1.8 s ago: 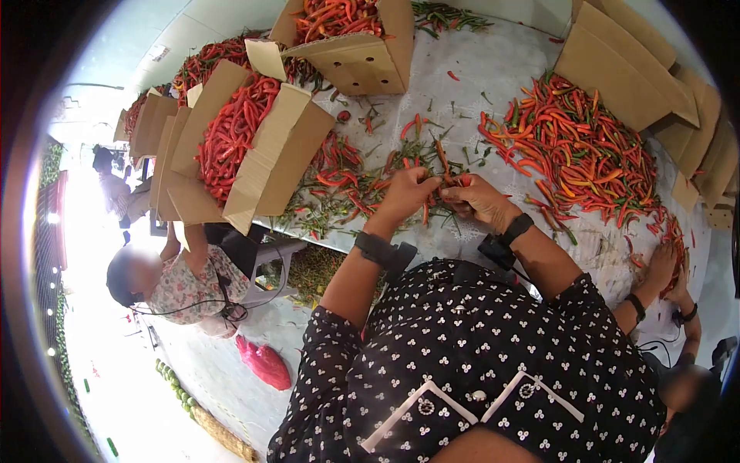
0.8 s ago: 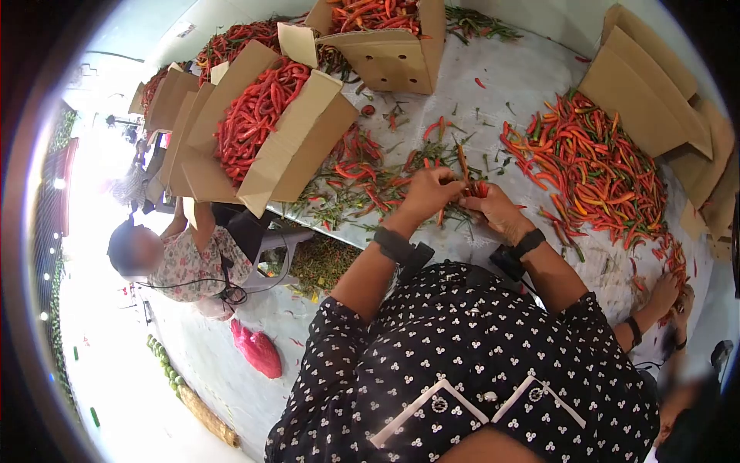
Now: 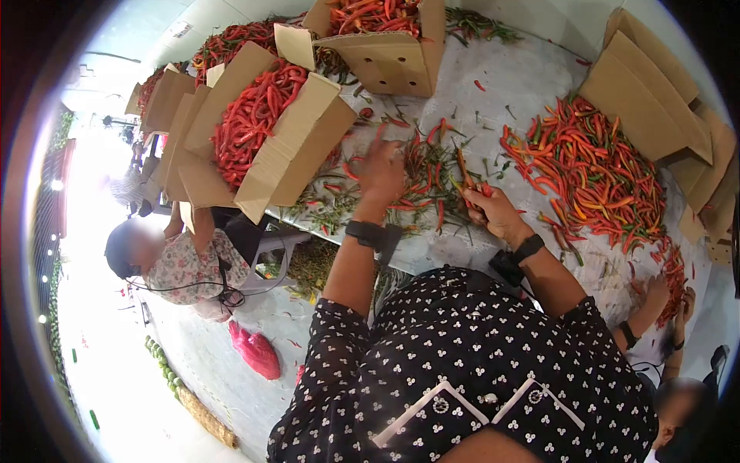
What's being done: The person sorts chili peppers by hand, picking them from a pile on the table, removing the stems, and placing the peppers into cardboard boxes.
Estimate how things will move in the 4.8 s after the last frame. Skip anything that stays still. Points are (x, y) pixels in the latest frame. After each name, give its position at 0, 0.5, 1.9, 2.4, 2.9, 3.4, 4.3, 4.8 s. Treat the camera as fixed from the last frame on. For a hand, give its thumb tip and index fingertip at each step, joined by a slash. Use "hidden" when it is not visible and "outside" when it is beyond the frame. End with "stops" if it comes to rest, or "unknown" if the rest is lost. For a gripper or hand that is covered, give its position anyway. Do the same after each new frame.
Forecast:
handful of red and orange chilies: (480, 192) (479, 192) (472, 183) (475, 180) (472, 185) (469, 181) (470, 188) (466, 205)
left hand: (401, 160)/(397, 144) (366, 169)/(359, 156) (450, 195)/(454, 189) (452, 203)/(447, 206) (390, 196)/(385, 186) (429, 196)/(424, 189) (446, 186)/(443, 182) (439, 177)/(436, 187)
right hand: (468, 192)/(468, 195) (467, 191)/(468, 197) (455, 185)/(453, 184) (468, 175)/(465, 181) (465, 181)/(465, 185) (458, 181)/(453, 179) (461, 186)/(457, 190) (460, 187)/(451, 193)

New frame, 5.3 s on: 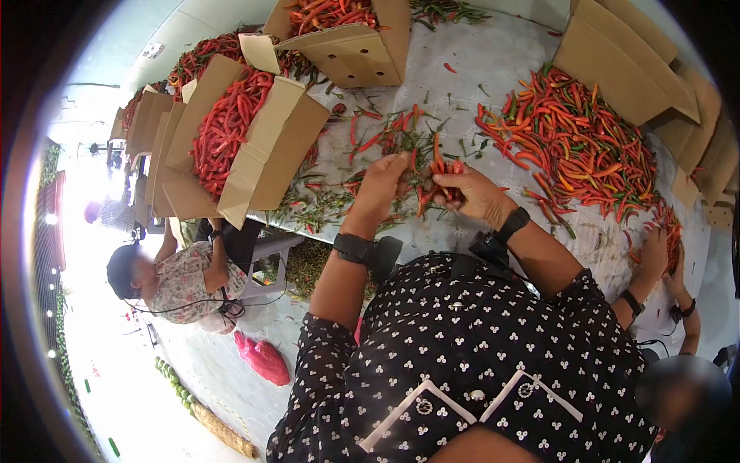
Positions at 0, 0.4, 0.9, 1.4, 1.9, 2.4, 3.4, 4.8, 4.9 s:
handful of red and orange chilies: (447, 177) (448, 177) (446, 179) (452, 180) (458, 181) (452, 182) hidden (502, 182) (513, 179)
left hand: (407, 157)/(416, 168) (422, 182)/(425, 172) (421, 183)/(420, 172) (419, 172)/(421, 168) (403, 159)/(410, 167) (434, 179)/(434, 184) (414, 190)/(411, 191) (493, 173)/(496, 157) (476, 158)/(473, 144)
right hand: (436, 176)/(429, 174) (449, 152)/(429, 156) (445, 158)/(431, 160) (449, 153)/(441, 160) (456, 149)/(435, 158) (446, 159)/(440, 158) (528, 284)/(529, 294) (507, 168)/(491, 170) (521, 164)/(505, 167)

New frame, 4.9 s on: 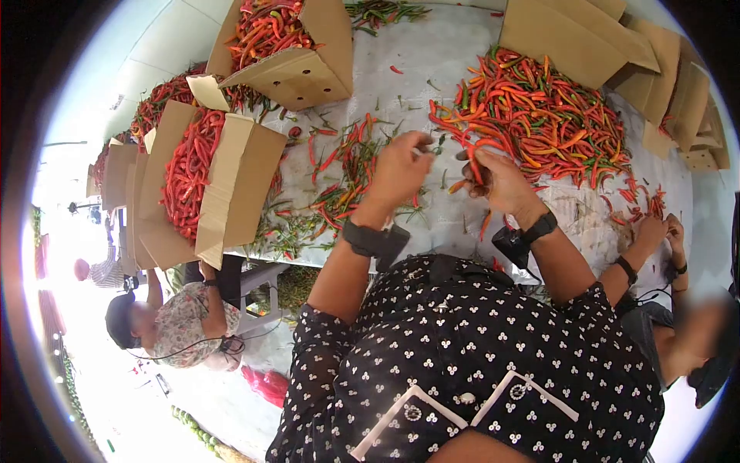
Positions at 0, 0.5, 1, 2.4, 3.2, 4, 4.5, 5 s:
handful of red and orange chilies: (474, 169) (460, 188) (442, 175) (429, 154) (426, 163) (423, 156) (429, 162) (410, 159)
left hand: (432, 157)/(427, 142) (380, 166)/(372, 162) (399, 163)/(385, 160) (410, 167)/(402, 153) (325, 164)/(319, 163) (400, 178)/(398, 160) (314, 152)/(305, 154) (366, 162)/(358, 150)
right hand: (479, 152)/(463, 159) (466, 193)/(469, 187) (436, 168)/(432, 173) (419, 160)/(418, 156) (415, 156)/(416, 151) (413, 156)/(414, 155) (424, 149)/(424, 150) (400, 154)/(399, 147)

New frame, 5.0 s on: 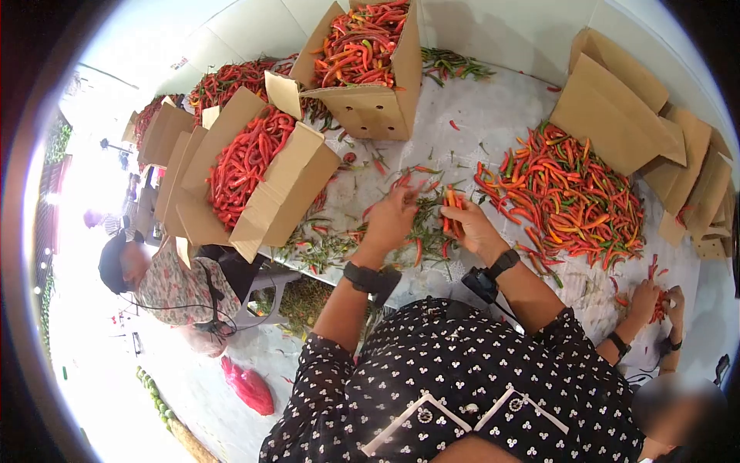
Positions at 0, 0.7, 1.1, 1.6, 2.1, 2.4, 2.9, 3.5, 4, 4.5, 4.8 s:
handful of red and orange chilies: (452, 213) (454, 150) (366, 9) hidden hidden hidden hidden hidden hidden hidden hidden
left hand: (413, 206)/(408, 193) (389, 216)/(390, 204) (377, 225)/(378, 219) (355, 235)/(356, 233) (330, 256)/(324, 250) (361, 229)/(357, 222) (413, 193)/(407, 184) (417, 220)/(409, 219) (406, 189)/(402, 185) (408, 201)/(403, 195) (414, 210)/(410, 209)
right hand: (445, 207)/(445, 200) (444, 134)/(442, 138) outside/(352, 3) (444, 132)/(446, 136) (436, 193)/(433, 182) (437, 192)/(440, 189) (436, 200)/(435, 203) (424, 205)/(433, 197) (436, 196)/(434, 204) (433, 201)/(434, 207) (425, 202)/(420, 200)

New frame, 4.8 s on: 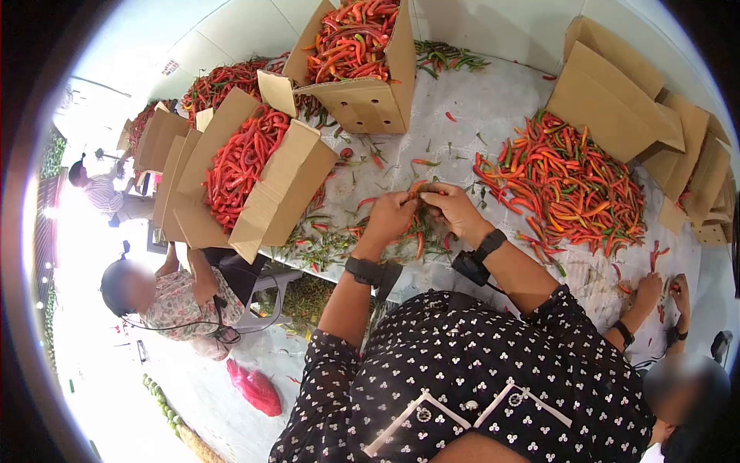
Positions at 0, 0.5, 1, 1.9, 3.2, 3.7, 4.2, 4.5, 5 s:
small bunch of red chilies: (432, 206) (435, 211) (440, 210) (446, 209) (447, 209) (454, 214) (435, 212) (439, 210) (451, 203)
left hand: (414, 204)/(409, 202) (417, 211)/(415, 211) (422, 212)/(425, 217) (419, 205)/(422, 201) (260, 138)/(247, 138) (375, 196)/(373, 194) (411, 208)/(409, 210) (422, 206)/(419, 198) (392, 161)/(383, 161)
right hand: (424, 195)/(420, 193) (424, 196)/(422, 197) (430, 188)/(428, 193) (442, 187)/(437, 192) (436, 203)/(443, 211) (445, 203)/(449, 214) (422, 214)/(419, 212) (426, 209)/(427, 212) (447, 188)/(446, 192)

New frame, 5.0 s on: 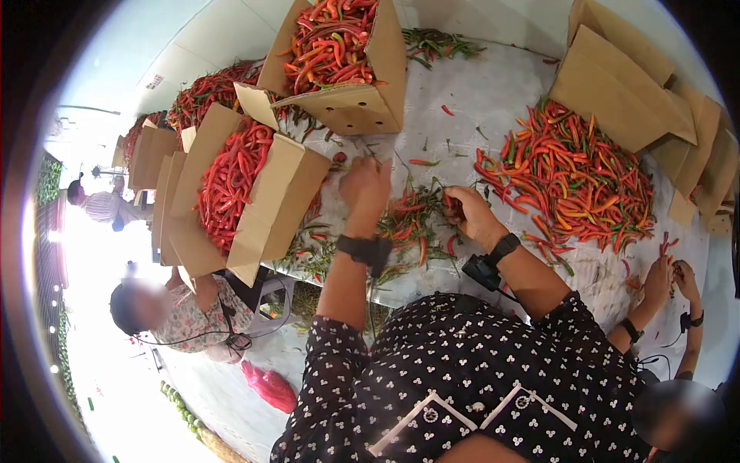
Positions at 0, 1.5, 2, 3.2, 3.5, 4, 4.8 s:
small bunch of red chilies: (452, 207) (451, 218) (456, 211) (485, 228) (483, 236) (464, 235) (465, 239)
left hand: (387, 168)/(377, 167) (423, 224)/(424, 224) (442, 223)/(441, 198) (454, 245)/(442, 240) (447, 232)/(443, 234) (445, 237)/(445, 233) (415, 222)/(414, 227)
right hand: (447, 191)/(446, 196) (439, 221)/(439, 222) (440, 211)/(438, 210) (483, 209)/(479, 214) (478, 219)/(477, 223) (453, 226)/(454, 227) (455, 238)/(453, 236)

